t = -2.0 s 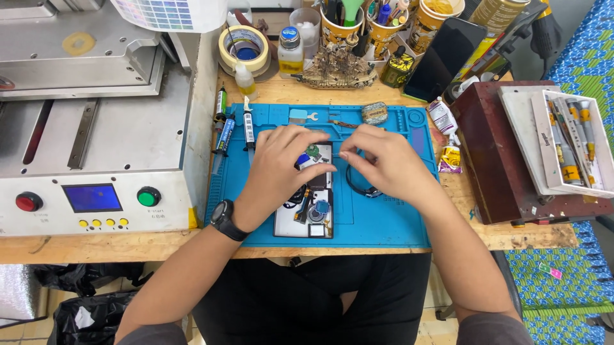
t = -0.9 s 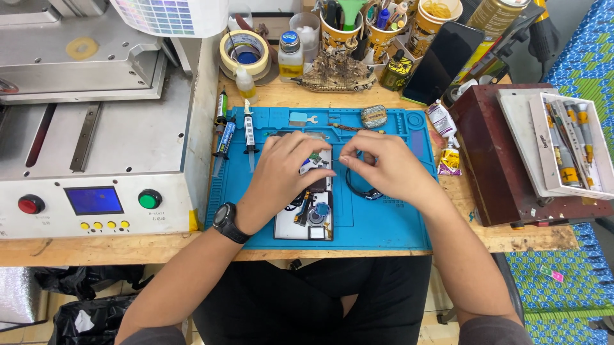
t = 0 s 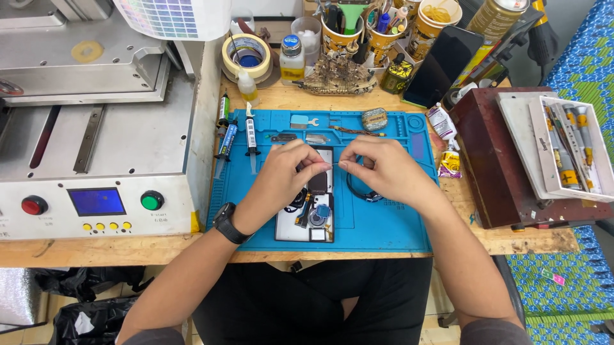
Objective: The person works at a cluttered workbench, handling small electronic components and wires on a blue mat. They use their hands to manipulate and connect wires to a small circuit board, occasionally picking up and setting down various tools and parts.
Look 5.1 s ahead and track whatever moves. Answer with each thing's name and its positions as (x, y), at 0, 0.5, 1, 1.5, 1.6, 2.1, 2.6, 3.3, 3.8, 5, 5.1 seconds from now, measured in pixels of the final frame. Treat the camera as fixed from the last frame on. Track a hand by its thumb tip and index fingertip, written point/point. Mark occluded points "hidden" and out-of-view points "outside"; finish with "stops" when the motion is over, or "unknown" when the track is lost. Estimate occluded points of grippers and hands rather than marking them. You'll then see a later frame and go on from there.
left hand: (327, 167)/(322, 166) (325, 163)/(321, 168) (327, 161)/(316, 163) (325, 167)/(324, 163) (326, 167)/(327, 161) (329, 168)/(324, 169) (330, 173)/(322, 183) (325, 164)/(320, 163) (326, 167)/(319, 167) (322, 170)/(313, 173) (321, 166)/(317, 172)

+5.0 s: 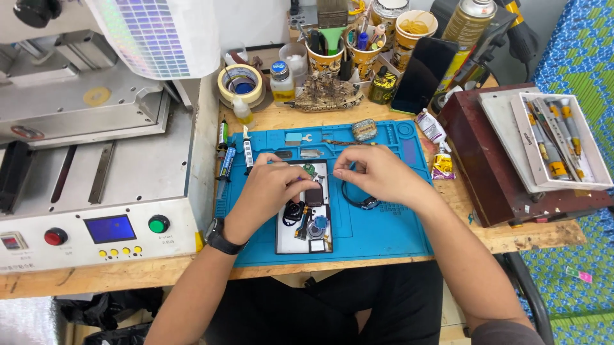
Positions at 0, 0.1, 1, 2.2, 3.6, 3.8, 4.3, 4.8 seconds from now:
thin wire strand: (327, 177) (327, 174) (336, 163) (325, 173) (318, 174) (324, 171) stops
left hand: (315, 183)/(307, 186) (313, 179)/(310, 185) (302, 159)/(313, 183) (319, 174)/(315, 175) (310, 172)/(313, 181) (315, 178)/(307, 162) (308, 168)/(307, 167) (304, 162)/(304, 160)
right hand: (339, 169)/(338, 174) (340, 170)/(341, 174) (343, 159)/(343, 163) (333, 170)/(327, 173) (326, 170)/(325, 172) (332, 169)/(328, 170) (338, 171)/(337, 178) (339, 169)/(338, 177)

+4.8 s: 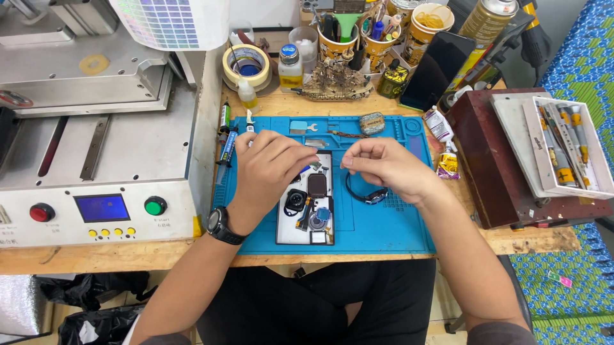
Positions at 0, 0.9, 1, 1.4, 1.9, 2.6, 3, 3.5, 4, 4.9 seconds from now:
thin wire strand: (332, 162) (347, 144) (348, 142) (342, 158) (335, 165) (328, 164) (336, 157) (329, 165) stops
left hand: (314, 150)/(314, 149) (279, 126)/(286, 158) (234, 112)/(268, 142) (328, 169)/(344, 158) (321, 163)/(328, 158) (318, 165)/(322, 180) (328, 169)/(326, 144) (322, 160)/(314, 165) (318, 166)/(317, 169) (318, 159)/(315, 163)
right hand: (347, 161)/(345, 169) (356, 143)/(352, 143) (359, 142)/(355, 141) (344, 157)/(342, 164) (342, 165)/(340, 171) (339, 160)/(336, 162) (346, 158)/(343, 159) (337, 164)/(333, 166) (337, 160)/(338, 165) (335, 169)/(331, 171)

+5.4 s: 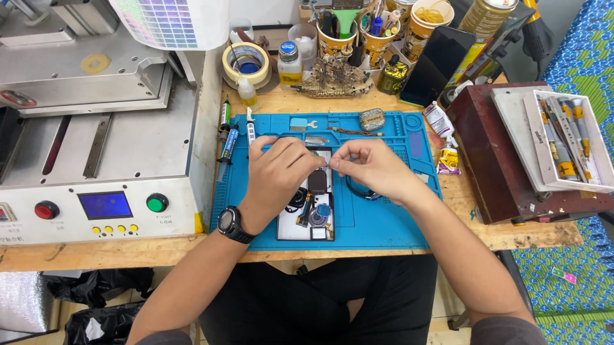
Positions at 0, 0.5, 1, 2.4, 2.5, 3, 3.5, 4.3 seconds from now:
left hand: (319, 154)/(318, 160) (319, 158)/(313, 157) (321, 168)/(327, 189) (302, 138)/(318, 146) (310, 150)/(310, 127) (323, 155)/(315, 158) (319, 155)/(318, 185) (323, 157)/(320, 157)
right hand: (338, 165)/(333, 168) (333, 157)/(332, 159) (333, 163)/(333, 168) (341, 149)/(339, 154) (341, 147)/(340, 151) (336, 154)/(334, 157) (336, 157)/(338, 162) (341, 156)/(337, 156)

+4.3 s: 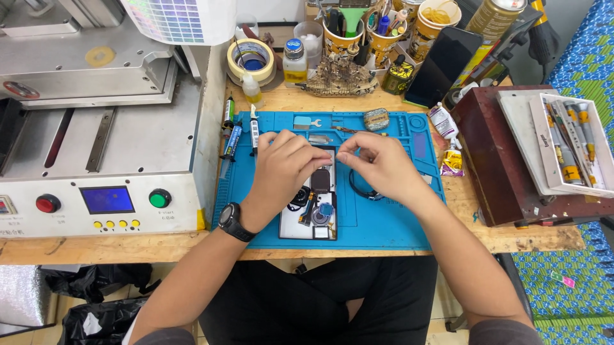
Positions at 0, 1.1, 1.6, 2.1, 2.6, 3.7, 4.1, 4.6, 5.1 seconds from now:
thin wire strand: (334, 157) (336, 154) (331, 150) (344, 145) (333, 145) (365, 333) (374, 169) (345, 135) (343, 142)
left hand: (327, 157)/(324, 157) (322, 148)/(323, 148) (314, 146)/(316, 168) (329, 162)/(321, 125) (316, 147)/(310, 152) outside (351, 172)/(373, 168) (331, 131)/(340, 131) (327, 137)/(340, 137)
right hand: (345, 156)/(341, 156) (348, 152)/(347, 158) (346, 147)/(342, 149) (352, 143)/(347, 143) (349, 141)/(339, 140) (366, 319)/(364, 322) (375, 168)/(373, 165) (349, 141)/(347, 143) (348, 143)/(344, 148)

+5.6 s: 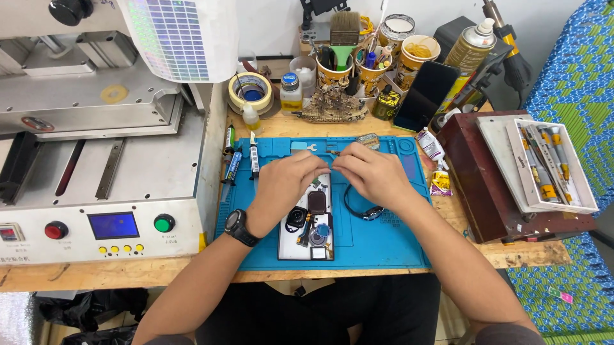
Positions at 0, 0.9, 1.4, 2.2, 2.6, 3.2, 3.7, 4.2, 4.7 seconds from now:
thin wire strand: (331, 168) (333, 166) (330, 166) (329, 168) (330, 168) (328, 167) (337, 157) (341, 159) (334, 159)
left hand: (326, 168)/(325, 172) (328, 163)/(322, 166) (327, 166)/(322, 169) (325, 164)/(318, 165) (323, 165)/(319, 166) (322, 160)/(326, 186) (286, 130)/(306, 146) (320, 159)/(323, 143) (319, 166)/(320, 168)
right hand: (339, 165)/(337, 166) (341, 167)/(338, 171) (335, 161)/(335, 164) (337, 167)/(332, 168) (338, 165)/(333, 167) (340, 167)/(336, 168) (344, 155)/(343, 155) (349, 158)/(347, 159) (349, 152)/(345, 154)

